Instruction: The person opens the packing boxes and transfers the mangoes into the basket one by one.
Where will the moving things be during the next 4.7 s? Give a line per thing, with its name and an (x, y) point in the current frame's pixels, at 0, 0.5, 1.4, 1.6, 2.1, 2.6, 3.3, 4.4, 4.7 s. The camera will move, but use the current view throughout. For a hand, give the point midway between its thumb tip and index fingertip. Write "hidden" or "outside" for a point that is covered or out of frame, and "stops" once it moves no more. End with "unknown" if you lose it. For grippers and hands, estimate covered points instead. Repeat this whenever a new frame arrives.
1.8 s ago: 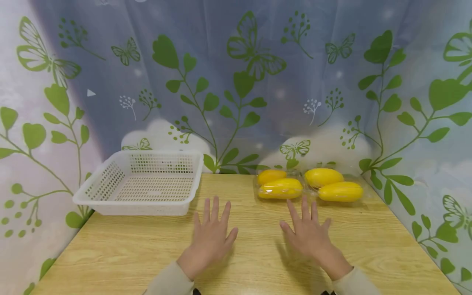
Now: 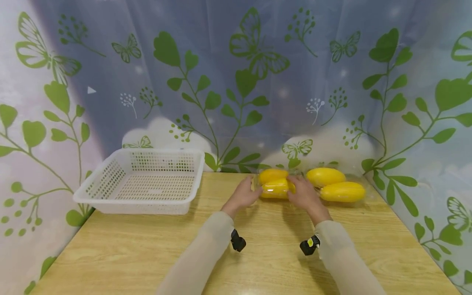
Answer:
clear plastic clamshell box: (279, 186) (272, 187) (259, 197) (258, 199) (255, 204) (254, 206) stops
long yellow mango: (280, 189) (273, 192) (261, 202) (260, 205) (256, 210) (255, 211) stops
small orange-yellow mango: (274, 175) (269, 178) (255, 188) (253, 189) (250, 194) (249, 197) stops
left hand: (256, 179) (257, 183) (244, 195) (241, 198) (236, 203) stops
right hand: (285, 181) (280, 184) (271, 197) (271, 200) (268, 206) (268, 208) stops

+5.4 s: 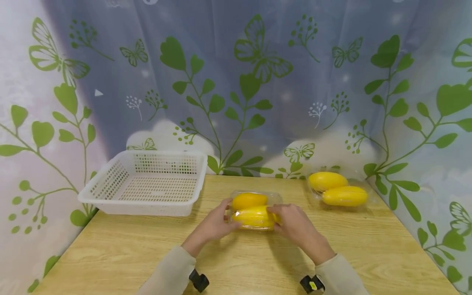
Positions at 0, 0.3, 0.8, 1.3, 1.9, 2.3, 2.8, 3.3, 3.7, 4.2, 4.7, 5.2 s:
left hand: (238, 207) (238, 207) (236, 207) (235, 209) (236, 209) (238, 214) stops

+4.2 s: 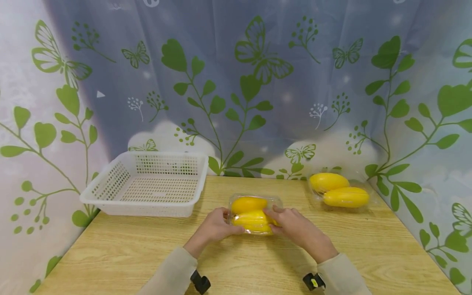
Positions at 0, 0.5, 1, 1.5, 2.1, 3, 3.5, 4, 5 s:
right hand: (265, 214) (266, 214) (267, 214) (266, 214) (283, 204) (281, 209) stops

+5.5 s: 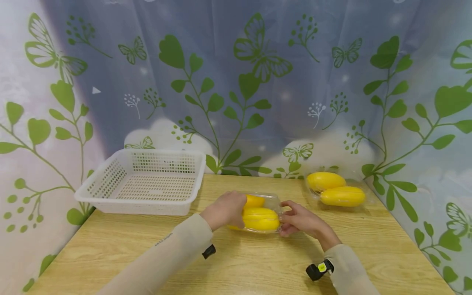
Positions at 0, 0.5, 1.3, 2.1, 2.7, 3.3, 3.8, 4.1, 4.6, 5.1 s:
left hand: (241, 215) (241, 214) (239, 209) (239, 180) (238, 176) (241, 183) (254, 207) (258, 214) (259, 217) (260, 219)

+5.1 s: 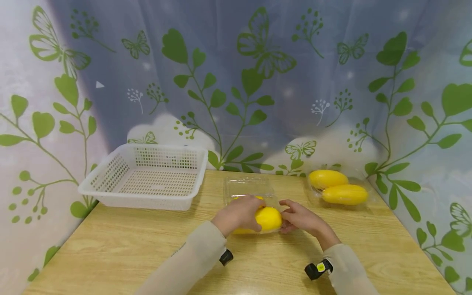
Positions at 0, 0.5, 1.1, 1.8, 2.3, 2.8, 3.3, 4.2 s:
left hand: (261, 216) (259, 217) (261, 217) (260, 218) (259, 218) (259, 217) (259, 213) (259, 205)

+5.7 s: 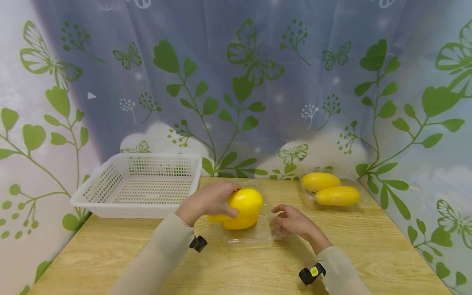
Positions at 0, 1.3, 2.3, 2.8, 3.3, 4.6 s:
long yellow mango: (236, 205) (212, 198) (201, 193) (188, 182) (176, 177) (148, 175)
left hand: (240, 199) (218, 188) (206, 180) (193, 169) (183, 162) (156, 161)

